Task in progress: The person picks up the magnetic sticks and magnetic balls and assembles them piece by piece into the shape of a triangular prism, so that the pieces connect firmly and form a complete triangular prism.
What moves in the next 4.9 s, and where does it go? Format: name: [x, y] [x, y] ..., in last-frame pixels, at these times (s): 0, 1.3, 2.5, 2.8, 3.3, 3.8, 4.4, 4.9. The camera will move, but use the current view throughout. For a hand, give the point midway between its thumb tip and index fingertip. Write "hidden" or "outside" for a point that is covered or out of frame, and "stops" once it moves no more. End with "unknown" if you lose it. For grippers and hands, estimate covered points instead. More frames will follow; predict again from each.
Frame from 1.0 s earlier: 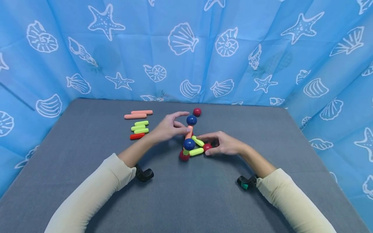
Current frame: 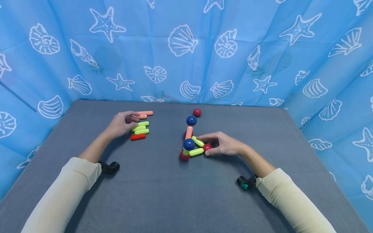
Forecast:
magnetic stick and ball frame: [192, 142] [192, 142] [192, 142] [192, 142] [192, 142] [191, 141] [188, 134] [188, 134]
short lime magnetic stick: [142, 124] [176, 130] [194, 130] [192, 130] [190, 131] [190, 129] [189, 120] [190, 119]
left hand: [142, 120] [175, 121] [194, 123] [193, 123] [188, 128] [190, 144] [181, 130] [181, 127]
right hand: [205, 146] [205, 146] [205, 145] [204, 145] [205, 145] [204, 146] [203, 154] [204, 133]

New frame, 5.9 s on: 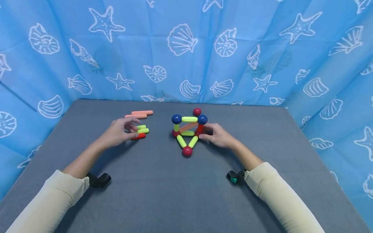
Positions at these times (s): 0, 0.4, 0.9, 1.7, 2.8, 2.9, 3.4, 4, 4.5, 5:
short red magnetic stick: [139, 137] [141, 137] [178, 141] [187, 146] stops
red magnetic ball: [197, 112] [197, 112] [197, 112] [197, 112] [197, 112] [196, 112] [201, 107] [191, 128] [188, 138] [189, 137]
left hand: [144, 130] [146, 136] [180, 140] [185, 143] [179, 134] stops
right hand: [202, 133] [202, 134] [201, 133] [202, 133] [204, 110] [203, 110] [208, 106] [198, 126] [194, 135] [208, 118]

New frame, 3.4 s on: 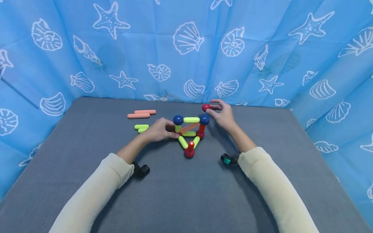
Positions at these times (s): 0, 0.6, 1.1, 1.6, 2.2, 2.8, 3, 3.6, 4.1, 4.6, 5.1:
red magnetic ball: [206, 107] [196, 130] [192, 139] stops
long pink magnetic stick: [139, 116] [139, 116] [139, 116] [139, 116] [139, 116] [139, 116] [139, 116] [138, 116] [161, 129] [178, 140] [182, 138]
left hand: [183, 134] [183, 134] [183, 134] [183, 134] [183, 134] [140, 107] [135, 114] [134, 107] [154, 119] [174, 128] [179, 121]
right hand: [212, 106] [203, 128] [199, 137] [213, 119] [203, 134] stops

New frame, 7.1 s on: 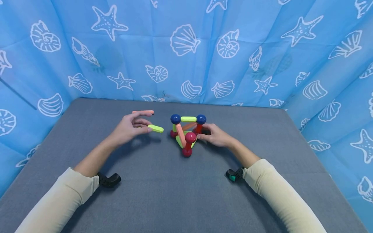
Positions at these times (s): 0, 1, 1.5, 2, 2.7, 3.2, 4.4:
short red magnetic stick: [188, 146] [188, 146] [188, 146] [189, 146] [177, 137] [174, 134] [174, 135]
red magnetic ball: [191, 137] [191, 137] [191, 137] [193, 137] [179, 130] [173, 127] [174, 127]
long pink magnetic stick: [181, 135] [181, 135] [181, 135] [181, 136] [181, 130] [181, 126] [182, 126]
short lime magnetic stick: [156, 128] [180, 132] [184, 128] [184, 128] [181, 119] stops
left hand: [155, 122] [173, 120] [177, 117] [181, 139] [185, 135] [181, 139] [149, 111]
right hand: [199, 133] [199, 133] [199, 133] [199, 133] [199, 136] [199, 138] [202, 141]

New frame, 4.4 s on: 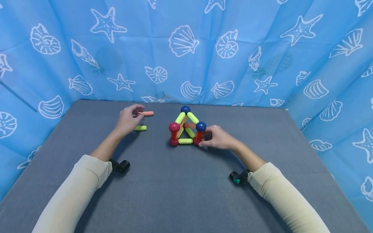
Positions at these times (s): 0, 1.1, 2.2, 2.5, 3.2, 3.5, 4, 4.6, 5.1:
long pink magnetic stick: [145, 113] [143, 114] [171, 139] [181, 142] [186, 137] stops
short lime magnetic stick: [140, 128] [140, 128] [140, 128] [140, 128] [140, 128] [140, 128] [139, 128] [155, 113] [185, 125]
left hand: [148, 112] [137, 112] [162, 133] [173, 135] [181, 129] [181, 128] [148, 124] [155, 111] [185, 121]
right hand: [202, 141] [191, 127] [191, 127] [190, 127] [190, 126] [191, 128] stops

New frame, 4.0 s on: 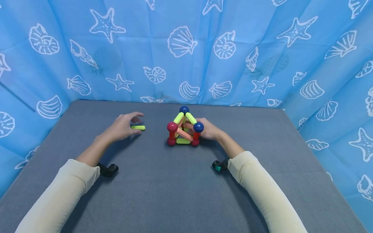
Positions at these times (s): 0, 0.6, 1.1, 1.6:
short lime magnetic stick: [138, 127] [153, 113] [184, 124] [185, 125]
left hand: [146, 124] [153, 111] [184, 121] [187, 124]

